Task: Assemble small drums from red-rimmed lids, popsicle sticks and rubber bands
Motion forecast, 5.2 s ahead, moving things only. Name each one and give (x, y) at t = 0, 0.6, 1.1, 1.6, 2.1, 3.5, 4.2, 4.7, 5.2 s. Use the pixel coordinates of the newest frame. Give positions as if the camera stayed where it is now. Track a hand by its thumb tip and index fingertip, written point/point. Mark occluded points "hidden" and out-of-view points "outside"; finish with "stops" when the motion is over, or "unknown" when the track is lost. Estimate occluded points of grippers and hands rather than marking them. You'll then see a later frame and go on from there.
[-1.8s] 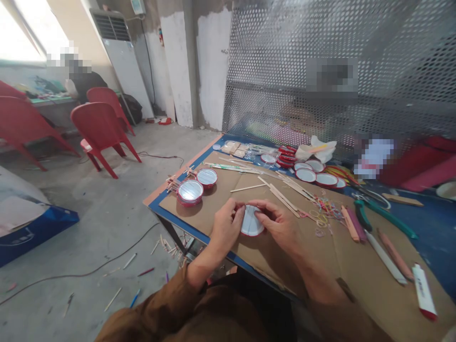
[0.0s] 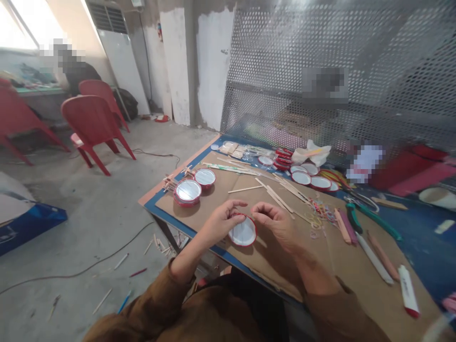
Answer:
red-rimmed white lid: (242, 232) (242, 233) (240, 234) (241, 232) (240, 228) (241, 223) (242, 218) (241, 224) (241, 223)
left hand: (246, 217)/(248, 206) (246, 220)/(247, 214) (245, 219)/(245, 219) (245, 218)/(245, 218) (242, 213)/(241, 213) (238, 210)/(239, 212) (234, 206)/(234, 205) (234, 209)/(235, 209) (233, 208)/(235, 209)
right hand: (252, 213)/(252, 215) (249, 213)/(251, 217) (248, 215)/(250, 219) (253, 208)/(256, 215) (251, 213)/(251, 220) (250, 211)/(251, 213) (249, 214)/(249, 206) (248, 224)/(248, 212) (248, 222)/(253, 217)

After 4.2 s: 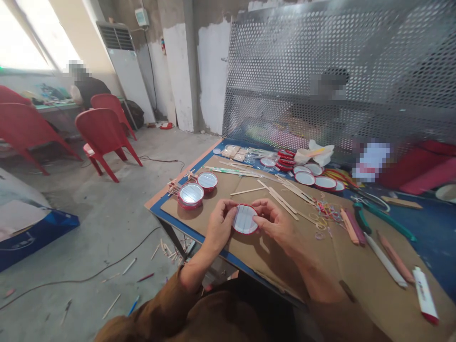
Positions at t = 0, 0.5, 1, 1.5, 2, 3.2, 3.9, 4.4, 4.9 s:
right hand: (251, 215)/(251, 208) (249, 225)/(250, 213) (249, 223)/(255, 219) (249, 224)/(251, 215) stops

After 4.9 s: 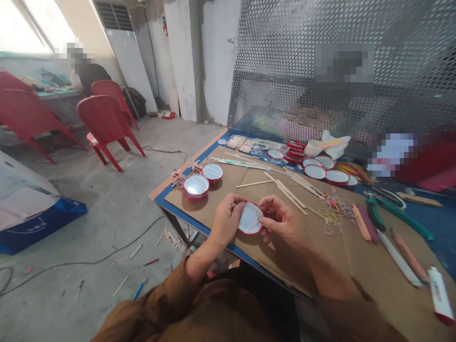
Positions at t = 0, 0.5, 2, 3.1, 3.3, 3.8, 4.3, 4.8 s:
red-rimmed white lid: (249, 218) (251, 213) (261, 209) (245, 203) stops
wooden popsicle stick: hidden hidden hidden hidden (289, 181) (274, 232) (285, 229) (287, 231)
white marker with red end: (440, 295) (440, 295) (440, 295) (440, 295) (440, 295) (440, 295) (421, 291) (449, 271)
left hand: (243, 203)/(245, 205) (239, 196)/(239, 196) (242, 200)/(239, 195) (271, 222)/(269, 233) (272, 204)/(271, 207) (282, 227)/(275, 235) (296, 226)/(284, 233) (294, 227)/(286, 236)
right hand: (256, 217)/(258, 209) (258, 211)/(261, 201) (269, 200)/(264, 197) (300, 196)/(295, 198) (292, 194)/(285, 195) (291, 254)/(288, 264) (447, 285)/(423, 279) (402, 256)/(394, 251)

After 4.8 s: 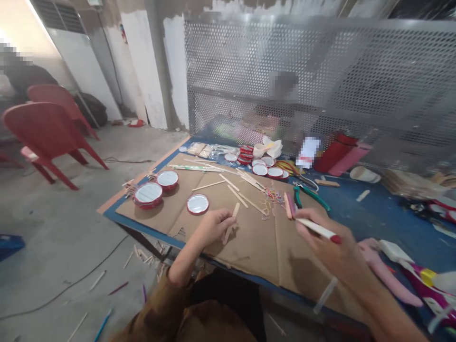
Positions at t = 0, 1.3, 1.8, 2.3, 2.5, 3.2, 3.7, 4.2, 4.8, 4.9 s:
wooden popsicle stick: (231, 223) (224, 230) stops
white marker with red end: (318, 229) (364, 254) (263, 223) (250, 235) stops
left hand: (236, 219)/(231, 228) (229, 228)/(223, 236) stops
right hand: (298, 225)/(295, 223) (379, 252)/(368, 252) (254, 211)/(249, 209) (237, 222)/(237, 221) stops

